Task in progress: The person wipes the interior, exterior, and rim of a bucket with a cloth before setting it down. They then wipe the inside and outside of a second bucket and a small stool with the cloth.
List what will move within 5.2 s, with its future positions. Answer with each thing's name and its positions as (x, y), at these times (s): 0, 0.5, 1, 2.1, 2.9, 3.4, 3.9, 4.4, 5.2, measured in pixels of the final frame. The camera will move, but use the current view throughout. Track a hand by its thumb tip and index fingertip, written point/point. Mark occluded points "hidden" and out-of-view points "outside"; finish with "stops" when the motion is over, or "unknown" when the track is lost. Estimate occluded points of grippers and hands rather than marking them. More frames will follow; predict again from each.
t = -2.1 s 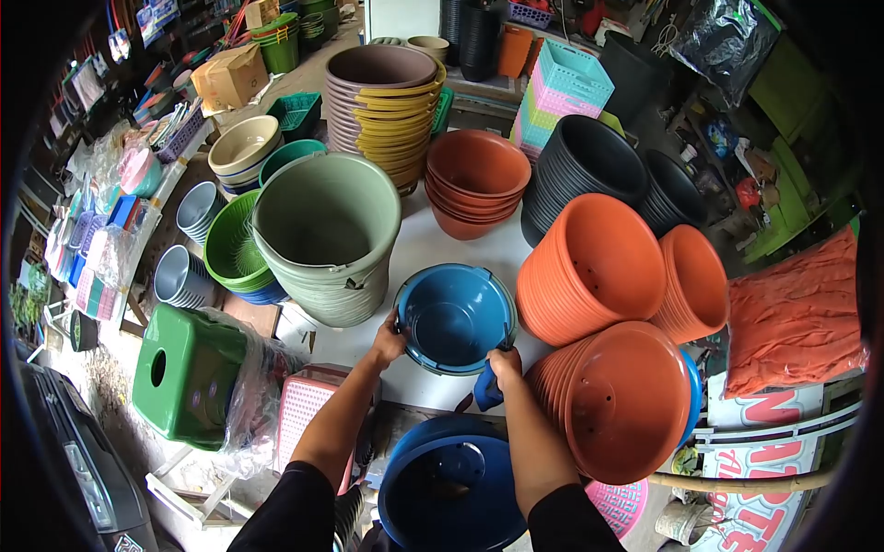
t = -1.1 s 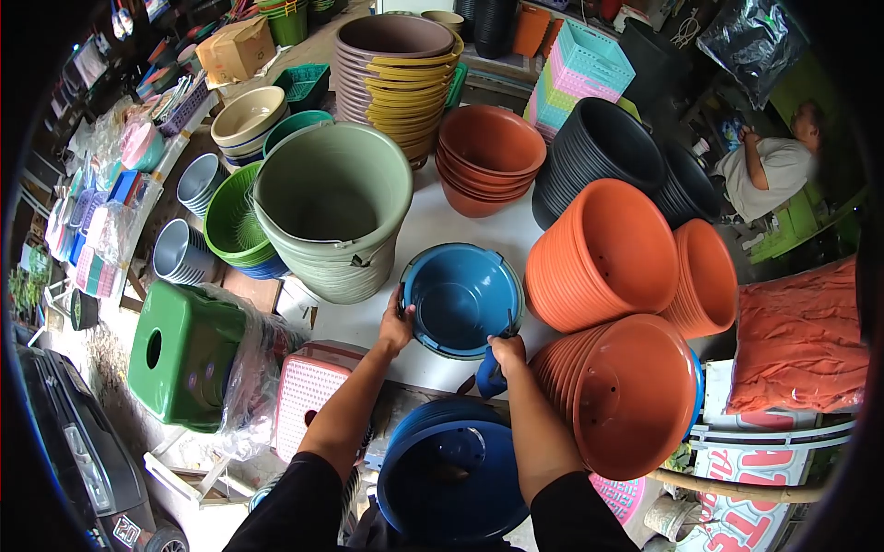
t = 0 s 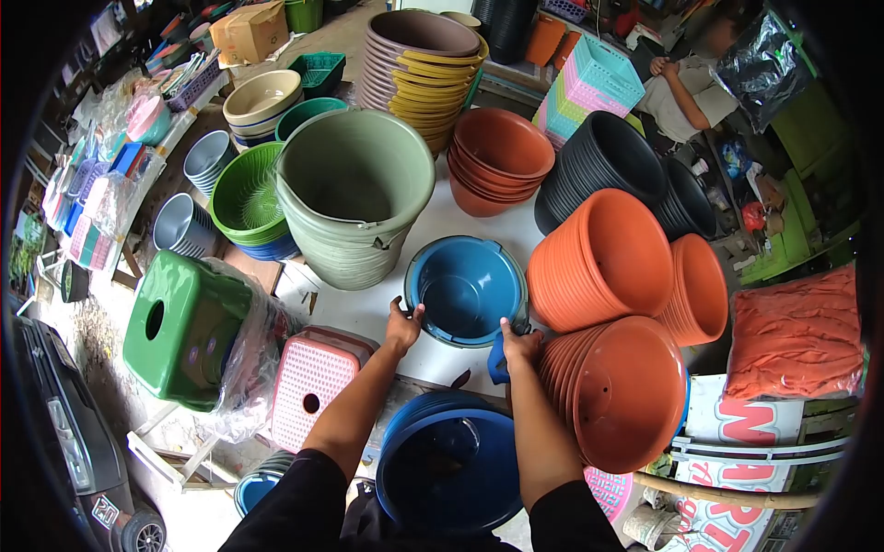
blue cleaning cloth: (499, 360) (446, 397) (308, 540) (312, 496) outside outside outside outside outside
blue plastic bucket: (258, 493) (258, 493) (258, 493) (276, 511) outside outside outside outside outside
left hand: (422, 305)/(398, 298) (392, 385)/(383, 352) (287, 538)/(279, 527) (292, 539)/(283, 543) outside outside outside outside outside
right hand: (503, 322)/(533, 333) (456, 403)/(458, 381) (311, 538)/(303, 527) (297, 485)/(297, 468) (255, 548)/(251, 540) outside outside outside outside

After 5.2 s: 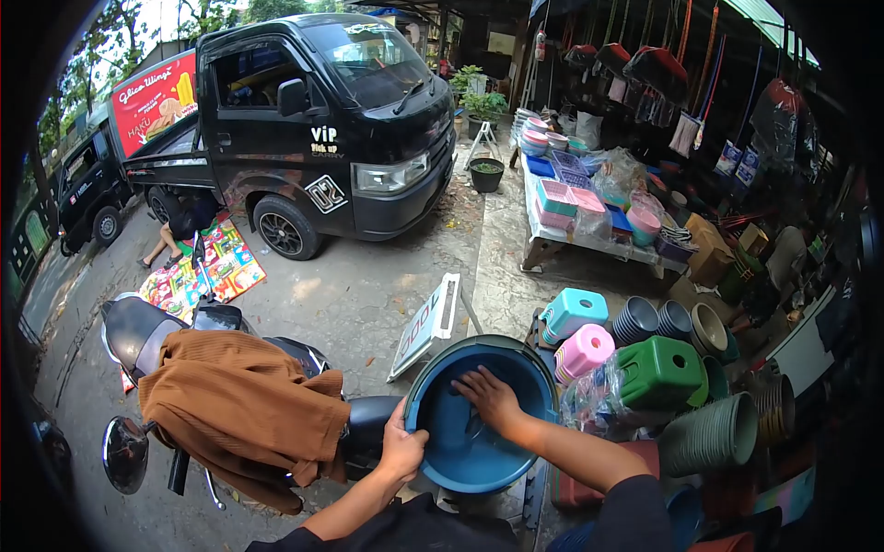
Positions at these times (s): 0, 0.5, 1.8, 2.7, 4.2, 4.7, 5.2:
blue cleaning cloth: (471, 391) (446, 451) (465, 455) (492, 434) (490, 402) (522, 467) (537, 458)
blue plastic bucket: (481, 415) (491, 424) (508, 460) (533, 455) (529, 443) (510, 422) (504, 435)
left hand: (429, 437)/(423, 394) (434, 445)/(433, 401) (451, 455)/(464, 414) (486, 445)/(482, 422) (468, 422)/(477, 420) (452, 398)/(463, 398) (478, 489)/(470, 472)
right hand: (478, 407)/(459, 386) (444, 456)/(452, 442) (499, 422)/(486, 403) (520, 404)/(498, 399) (476, 445)/(489, 403) (521, 483)/(514, 469) (532, 479)/(525, 467)

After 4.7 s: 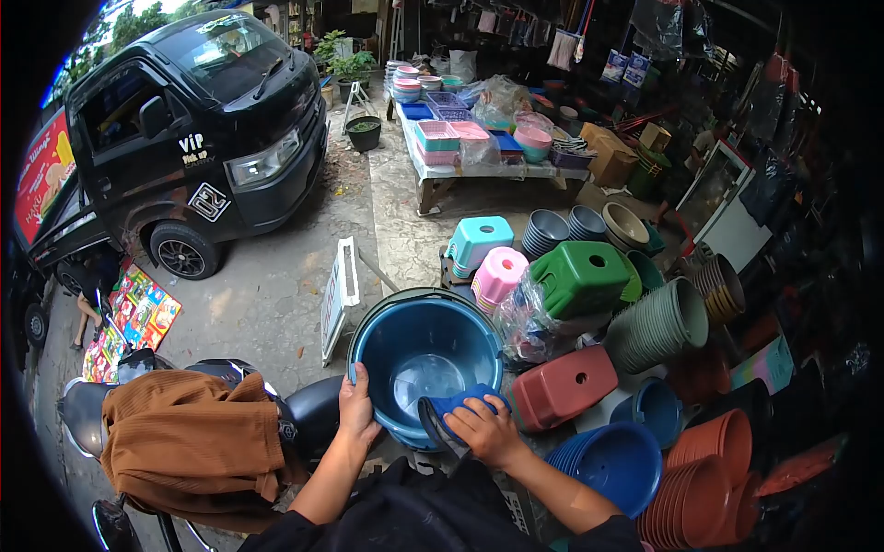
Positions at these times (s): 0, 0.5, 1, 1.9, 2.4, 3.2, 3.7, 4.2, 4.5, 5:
blue cleaning cloth: (456, 413) (469, 399) (439, 412) (493, 400) (437, 379) (537, 401) (485, 353) (521, 354) (517, 380) (465, 405)
blue plastic bucket: (427, 370) (429, 384) (453, 384) (435, 364) (453, 362) (460, 371) (455, 387) (451, 388) (440, 366) (434, 361)
left hand: (359, 364)/(372, 359) (425, 447)/(412, 432) (388, 374)/(412, 388) (352, 368)/(395, 363) (381, 368)/(418, 368) (389, 375)/(408, 376) (420, 386)/(425, 383) (402, 384)/(410, 382) (387, 365)/(396, 363) (405, 358)/(415, 357)
right hand: (461, 430)/(449, 418) (472, 422)/(460, 412) (441, 457)/(411, 425) (483, 405)/(473, 401) (434, 443)/(413, 393) (532, 387)/(514, 373) (457, 388)/(464, 345) (517, 363)/(503, 369) (518, 396)/(507, 373) (469, 427)/(476, 398)

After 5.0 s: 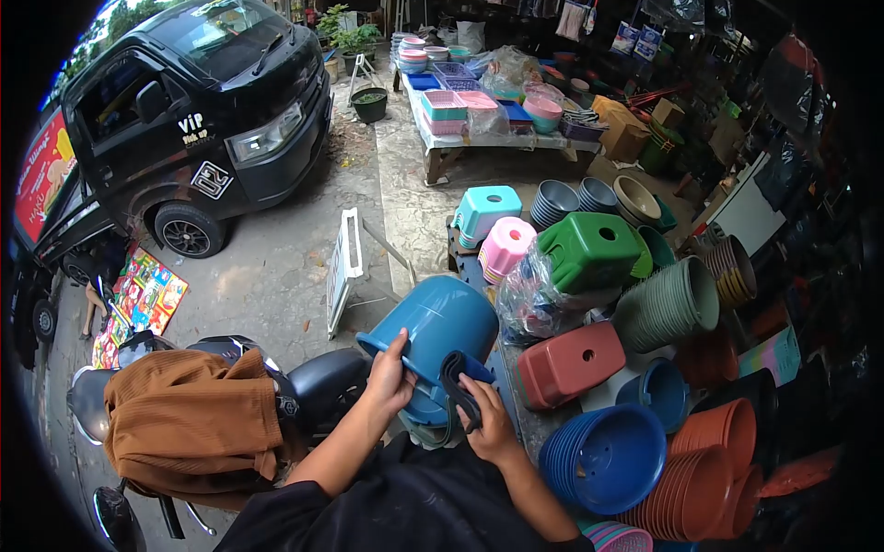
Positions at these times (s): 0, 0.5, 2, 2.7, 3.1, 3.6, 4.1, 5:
blue cleaning cloth: (464, 382) (505, 390) (729, 424) (722, 415) (698, 425) (681, 424) (675, 425) (666, 432)
blue plastic bucket: (434, 335) (429, 360) (697, 370) (714, 371) (696, 384) (674, 390) stops
left hand: (402, 332)/(414, 330) (390, 375)/(375, 360) (658, 350)/(655, 321) (698, 353)/(697, 343) (682, 369)/(684, 360) (653, 377)/(656, 369) (656, 374)/(658, 369) (652, 371)/(653, 356)
right hand: (468, 406)/(475, 375) (482, 387)/(496, 377) (720, 411)/(730, 406) (719, 408)/(727, 411) (698, 419)/(706, 422) (677, 422)/(688, 423) (672, 423)/(682, 427) (668, 424)/(672, 432)

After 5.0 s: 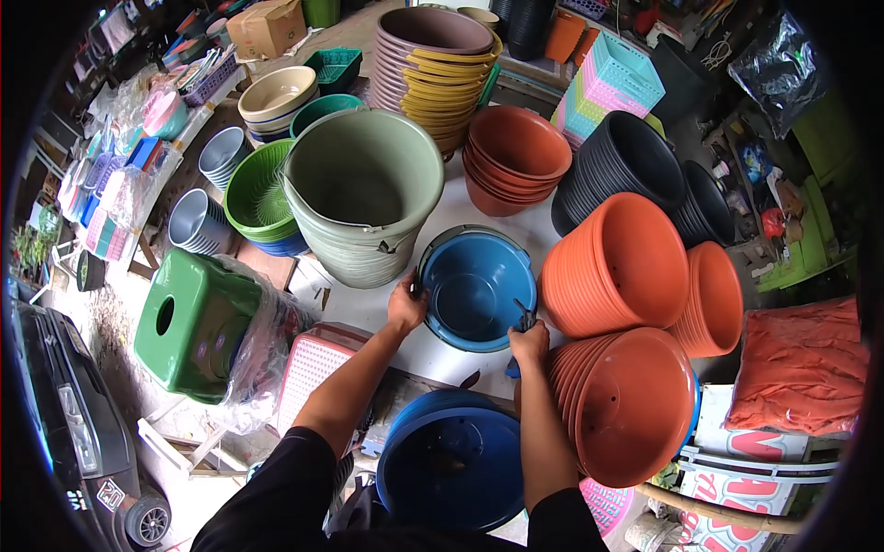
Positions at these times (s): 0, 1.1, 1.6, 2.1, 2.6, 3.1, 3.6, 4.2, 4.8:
blue cleaning cloth: (521, 338) (559, 315) (525, 345) (519, 348) (518, 352) (522, 341) (524, 336) (450, 327) (455, 329)
left hand: (427, 292)/(414, 269) (420, 292)/(408, 277) (429, 286)/(425, 283) (430, 287)/(420, 279) (428, 285)/(421, 281) (436, 298)/(421, 287) (442, 304)/(422, 289) (443, 323)/(440, 315) (443, 321)/(440, 321)
right hand: (513, 329)/(530, 327) (553, 325)/(574, 308) (525, 325)/(538, 317) (514, 328)/(525, 329) (514, 328)/(518, 328) (524, 323)/(529, 319) (527, 317)/(533, 314) (445, 331)/(453, 320) (454, 336)/(456, 323)

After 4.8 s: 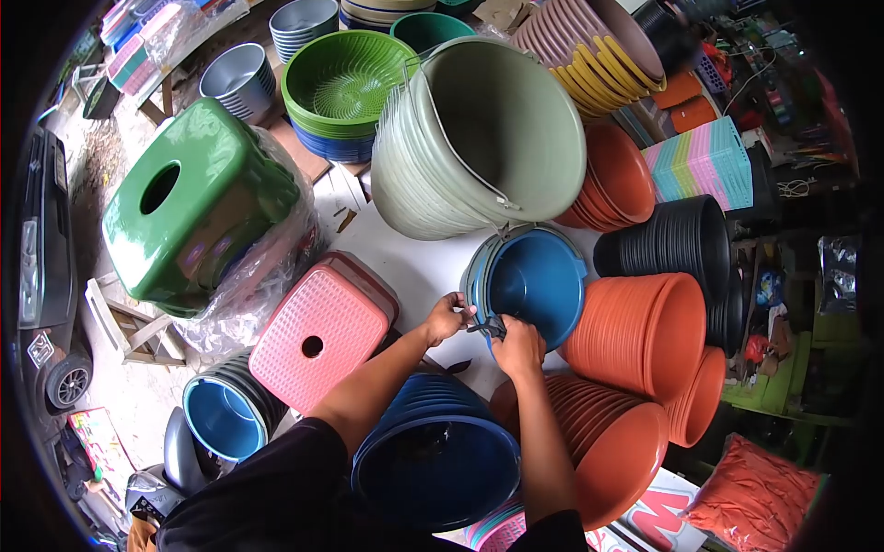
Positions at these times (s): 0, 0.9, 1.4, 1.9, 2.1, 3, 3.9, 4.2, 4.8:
blue cleaning cloth: (495, 328) (487, 335) (354, 457) (230, 518) (235, 502) hidden (203, 407) (188, 447) (211, 454)
blue plastic bucket: (225, 417) (225, 417) (225, 417) (225, 417) (225, 417) (221, 421) (192, 445) (168, 465) (182, 514)
left hand: (477, 309)/(471, 305) (459, 327)/(455, 314) (347, 448)/(358, 418) (189, 478)/(209, 473) (202, 480)/(211, 473) (243, 454)/(242, 459) (191, 478)/(186, 477) (167, 498)/(162, 497) (175, 530)/(165, 525)
right hand: (492, 336)/(498, 322) (482, 323)/(500, 313) (351, 471)/(357, 437) (224, 534)/(215, 507) (231, 506)/(228, 490) (209, 397)/(199, 372) (200, 406)/(201, 383) (182, 450)/(190, 433) (225, 481)/(217, 458)

